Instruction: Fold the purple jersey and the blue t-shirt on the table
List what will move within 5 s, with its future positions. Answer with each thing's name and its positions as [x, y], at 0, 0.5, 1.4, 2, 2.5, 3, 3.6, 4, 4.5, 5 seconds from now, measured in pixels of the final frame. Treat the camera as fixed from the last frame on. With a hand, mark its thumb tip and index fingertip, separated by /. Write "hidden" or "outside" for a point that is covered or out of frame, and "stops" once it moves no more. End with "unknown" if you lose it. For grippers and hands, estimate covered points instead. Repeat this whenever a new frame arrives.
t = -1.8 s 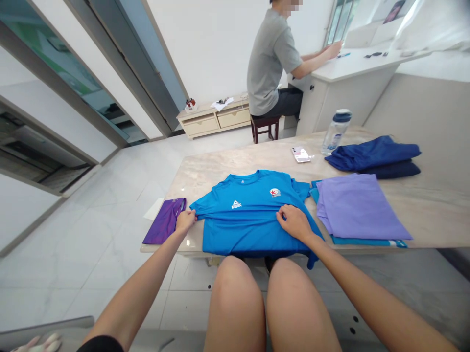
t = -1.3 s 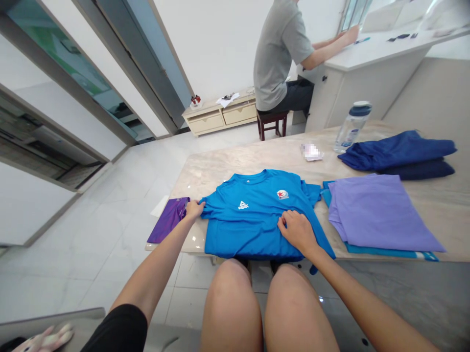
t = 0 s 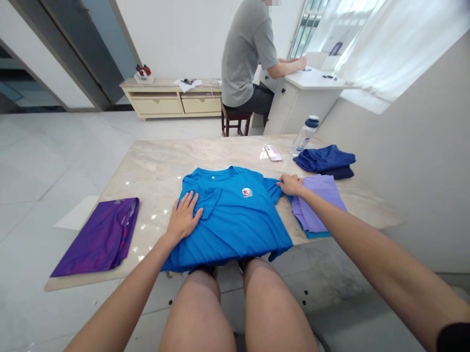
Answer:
bright blue t-shirt with white print: [228, 216] [232, 217] [222, 220] [213, 192] [217, 209] [218, 205] [217, 206] [217, 209] [219, 215] [222, 220]
left hand: [201, 209]/[199, 194] [202, 208]/[201, 194] [198, 184]/[193, 181] [174, 150]/[168, 148] [168, 219]/[173, 220] [200, 231]/[201, 219] [181, 239]/[184, 238] [240, 227]/[235, 225] unknown
right hand: [278, 183]/[279, 182] [276, 166]/[277, 165] [242, 183]/[243, 177] [246, 138]/[248, 138] [262, 211]/[258, 213] [250, 223]/[244, 215] [255, 226]/[249, 226] [266, 200]/[262, 201] [280, 201]/[277, 205] [263, 193]/[269, 198]

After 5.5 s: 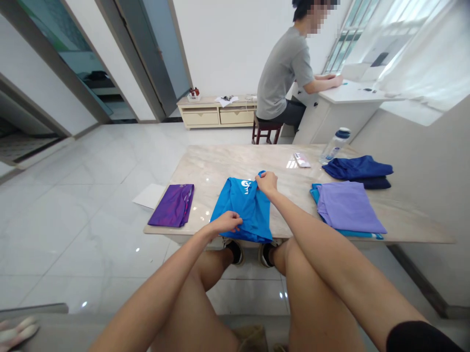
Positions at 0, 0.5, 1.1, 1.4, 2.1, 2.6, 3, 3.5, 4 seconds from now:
bright blue t-shirt with white print: [244, 206] [238, 210] [236, 208] [235, 210] [238, 209] [236, 210] [237, 209] [238, 209] [248, 184]
left hand: [244, 223]/[240, 224] [222, 212]/[215, 223] [209, 223]/[203, 226] [210, 216]/[205, 219] [216, 216]/[211, 217] [211, 221]/[204, 226] [222, 204]/[219, 201] [234, 199]/[228, 201] [235, 177]/[231, 178]
right hand: [258, 178]/[258, 180] [240, 185]/[239, 189] [246, 223]/[244, 226] [253, 195]/[251, 192] [254, 180]/[251, 177] [243, 185]/[236, 178] [261, 194]/[263, 198] [249, 207]/[253, 207] [269, 173]/[269, 178]

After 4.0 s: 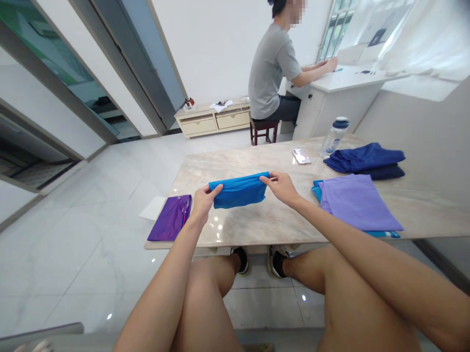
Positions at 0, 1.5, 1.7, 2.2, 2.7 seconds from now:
bright blue t-shirt with white print: [239, 191] [249, 217] [228, 219] [140, 250] hidden
left hand: [223, 185]/[222, 186] [241, 208]/[233, 208] [221, 204]/[216, 205] [128, 224]/[122, 232] unknown
right hand: [260, 177]/[261, 181] [259, 194]/[267, 189] [253, 191]/[256, 189] [255, 198]/[255, 200] [255, 200]/[257, 205]

